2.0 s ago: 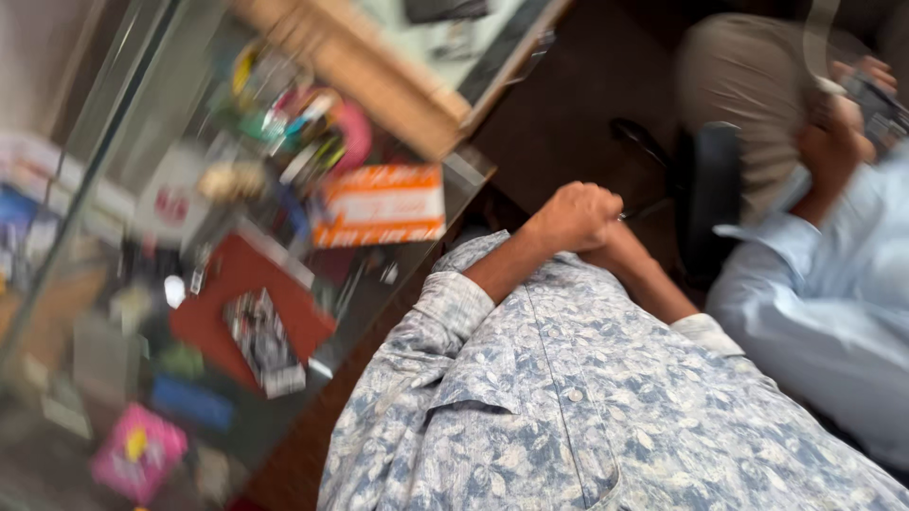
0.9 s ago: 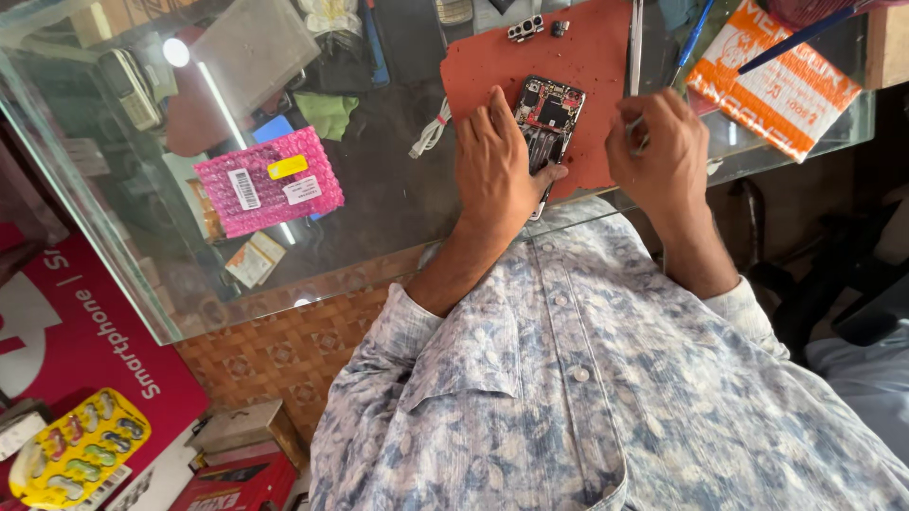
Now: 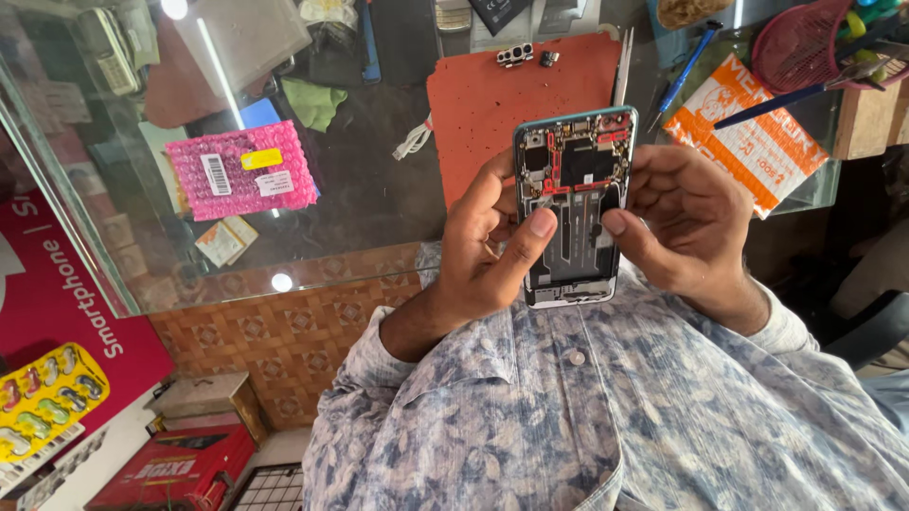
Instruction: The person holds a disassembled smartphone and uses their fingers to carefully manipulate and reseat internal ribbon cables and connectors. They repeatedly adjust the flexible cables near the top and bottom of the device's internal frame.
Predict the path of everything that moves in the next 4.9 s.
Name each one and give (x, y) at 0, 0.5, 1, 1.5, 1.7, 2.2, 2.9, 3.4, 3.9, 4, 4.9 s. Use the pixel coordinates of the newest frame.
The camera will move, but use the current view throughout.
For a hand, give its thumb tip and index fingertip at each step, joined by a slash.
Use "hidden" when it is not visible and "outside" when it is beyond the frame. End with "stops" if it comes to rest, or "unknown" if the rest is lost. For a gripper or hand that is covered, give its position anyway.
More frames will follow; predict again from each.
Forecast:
disassembled teal smartphone: (572, 210) (577, 217) (580, 216) (587, 210) (588, 209) (589, 211) (593, 213) (584, 212) (584, 214) (578, 210) (577, 204)
left hand: (545, 214)/(542, 145) (549, 201)/(551, 152) (557, 214)/(552, 157) (578, 223)/(554, 151) (574, 228)/(555, 142) (571, 223)/(553, 145) (574, 229)/(560, 144) (566, 223)/(545, 143) (567, 220)/(543, 138) (561, 209)/(533, 131) (561, 209)/(533, 131)
right hand: (613, 212)/(621, 160) (624, 202)/(631, 169) (639, 199)/(629, 158) (627, 198)/(629, 168) (625, 202)/(630, 171) (629, 197)/(633, 176) (624, 203)/(637, 185) (640, 202)/(630, 166) (640, 198)/(635, 167) (652, 202)/(637, 155) (638, 174)/(648, 140)

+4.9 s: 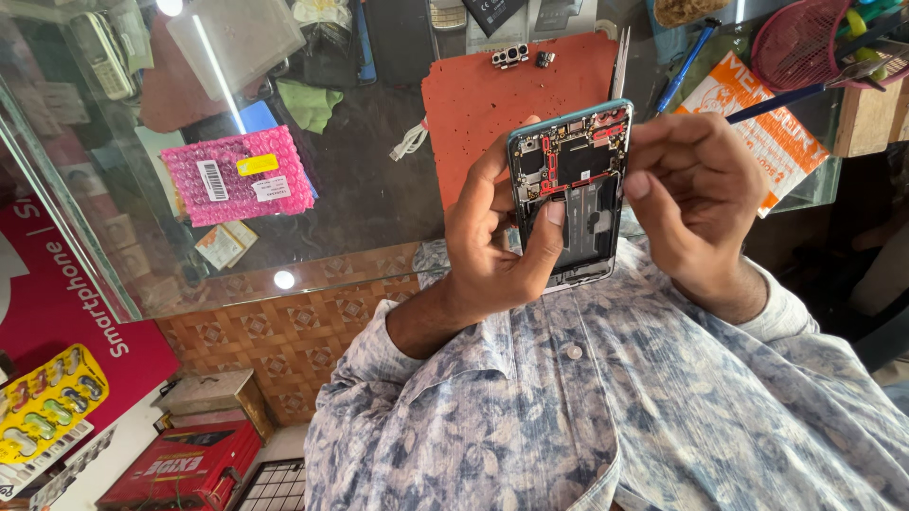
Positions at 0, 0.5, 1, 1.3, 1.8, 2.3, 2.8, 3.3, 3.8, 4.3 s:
disassembled teal smartphone: (571, 199) (583, 198) (588, 206) (597, 204) (601, 211) (604, 211) (592, 213) (585, 211) (560, 204) (557, 196)
left hand: (554, 205)/(525, 126) (562, 215)/(536, 144) (568, 221)/(544, 145) (578, 224)/(559, 148) (574, 228)/(560, 143) (578, 232)/(571, 152) (560, 201)/(562, 142) (557, 194)/(554, 141) (545, 180)/(532, 142) (559, 178)/(521, 128)
right hand: (632, 168)/(641, 134) (619, 181)/(640, 155) (630, 201)/(633, 158) (617, 203)/(639, 171) (607, 225)/(638, 154) (603, 219)/(636, 159) (619, 183)/(619, 175) (607, 196)/(602, 167) (648, 175)/(599, 142) (612, 180)/(627, 133)

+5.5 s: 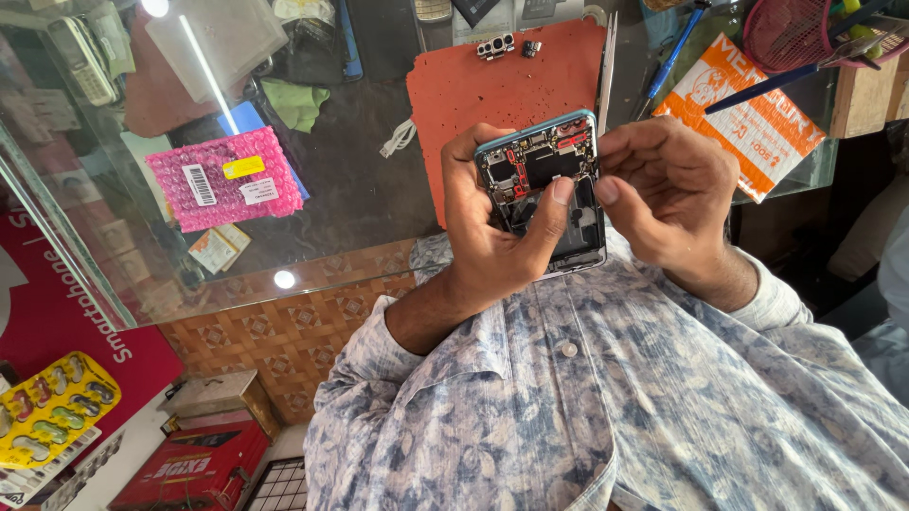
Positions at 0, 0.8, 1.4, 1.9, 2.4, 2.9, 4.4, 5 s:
disassembled teal smartphone: (550, 197) (542, 194) (557, 194) (563, 198) (559, 201) (561, 162) (563, 134) (563, 132)
left hand: (564, 188)/(508, 141) (566, 173)/(503, 128) (568, 191)/(514, 126) (569, 193)/(524, 129) (582, 193)/(529, 135) (580, 184)/(520, 141) (591, 157)/(575, 155) (596, 148)/(575, 148)
right hand: (601, 177)/(603, 144) (616, 182)/(595, 138) (604, 173)/(601, 127) (611, 174)/(617, 145) (621, 178)/(617, 148) (611, 147)/(621, 128) (603, 145)/(621, 120) (603, 146)/(623, 124)

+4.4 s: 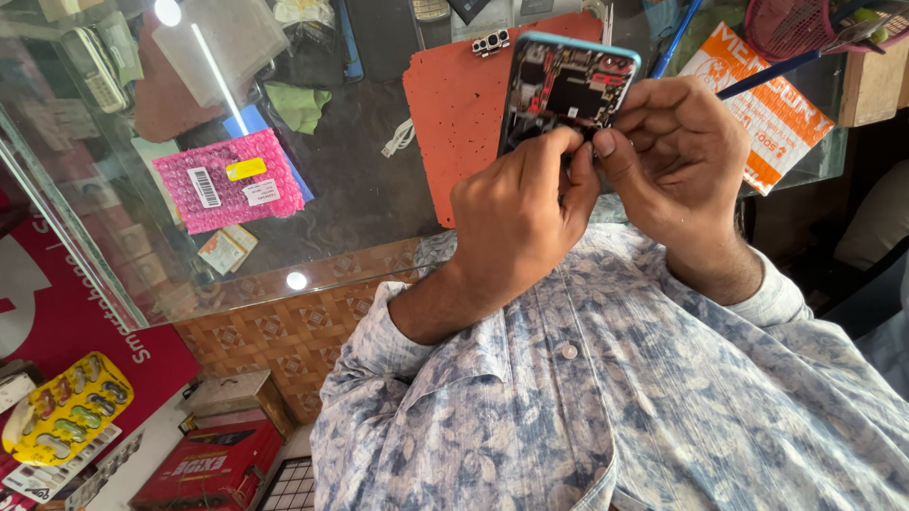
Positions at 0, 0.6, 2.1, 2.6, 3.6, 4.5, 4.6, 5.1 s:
disassembled teal smartphone: (560, 125) (560, 123) (578, 173) (577, 165) (572, 174) (578, 176) stops
left hand: (589, 148)/(571, 146) (593, 139)/(572, 139) (593, 177)/(550, 74) (608, 162)/(578, 99) (597, 162)/(567, 107) (605, 176)/(574, 112) (608, 175)/(572, 112) (600, 185)/(572, 106)
right hand: (601, 135)/(620, 109) (602, 136)/(621, 113) (622, 149)/(639, 127) (628, 153)/(634, 122) (622, 168)/(633, 124) (626, 175)/(643, 134) stops

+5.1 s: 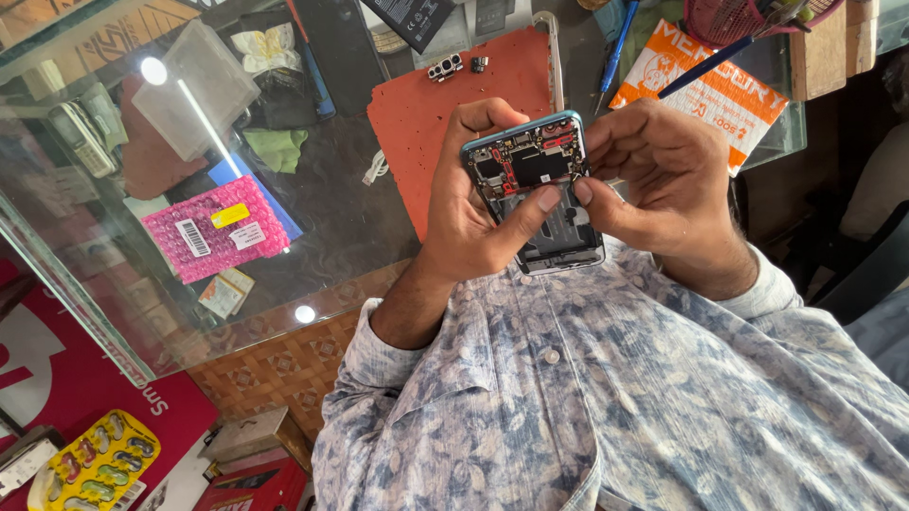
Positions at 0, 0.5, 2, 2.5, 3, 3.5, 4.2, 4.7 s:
disassembled teal smartphone: (538, 194) (540, 150) (514, 149) (516, 138) (508, 136) (512, 132) (515, 195) (521, 197)
left hand: (557, 196)/(518, 127) (570, 176)/(536, 156) (549, 155)/(534, 157) (550, 141)/(530, 144) (544, 138)/(523, 143) (543, 142)/(524, 140) (534, 169)/(514, 147) (542, 185)/(517, 174)
right hand: (579, 186)/(588, 146) (573, 155)/(600, 112) (546, 157)/(571, 130) (549, 154)/(571, 126) (540, 153)/(564, 130) (535, 149)/(564, 131) (561, 176)/(561, 139) (570, 153)/(576, 143)

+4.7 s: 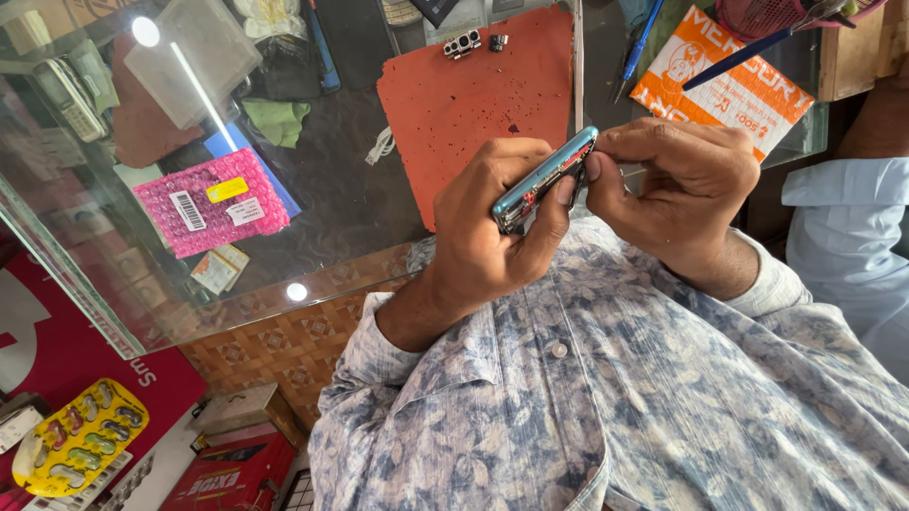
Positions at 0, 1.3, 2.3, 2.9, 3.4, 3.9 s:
disassembled teal smartphone: (543, 193) (522, 183) (528, 189) (544, 199) (529, 195) (533, 199)
left hand: (569, 182)/(544, 170) (527, 159)/(513, 142) (518, 152)/(492, 98) (528, 174)/(492, 82) (549, 175)/(508, 106) (552, 174)/(520, 127)
right hand: (595, 150)/(603, 140) (564, 148)/(589, 134) (594, 187)/(595, 152) (600, 173)/(592, 150) (604, 183)/(602, 158) (588, 178)/(600, 145)

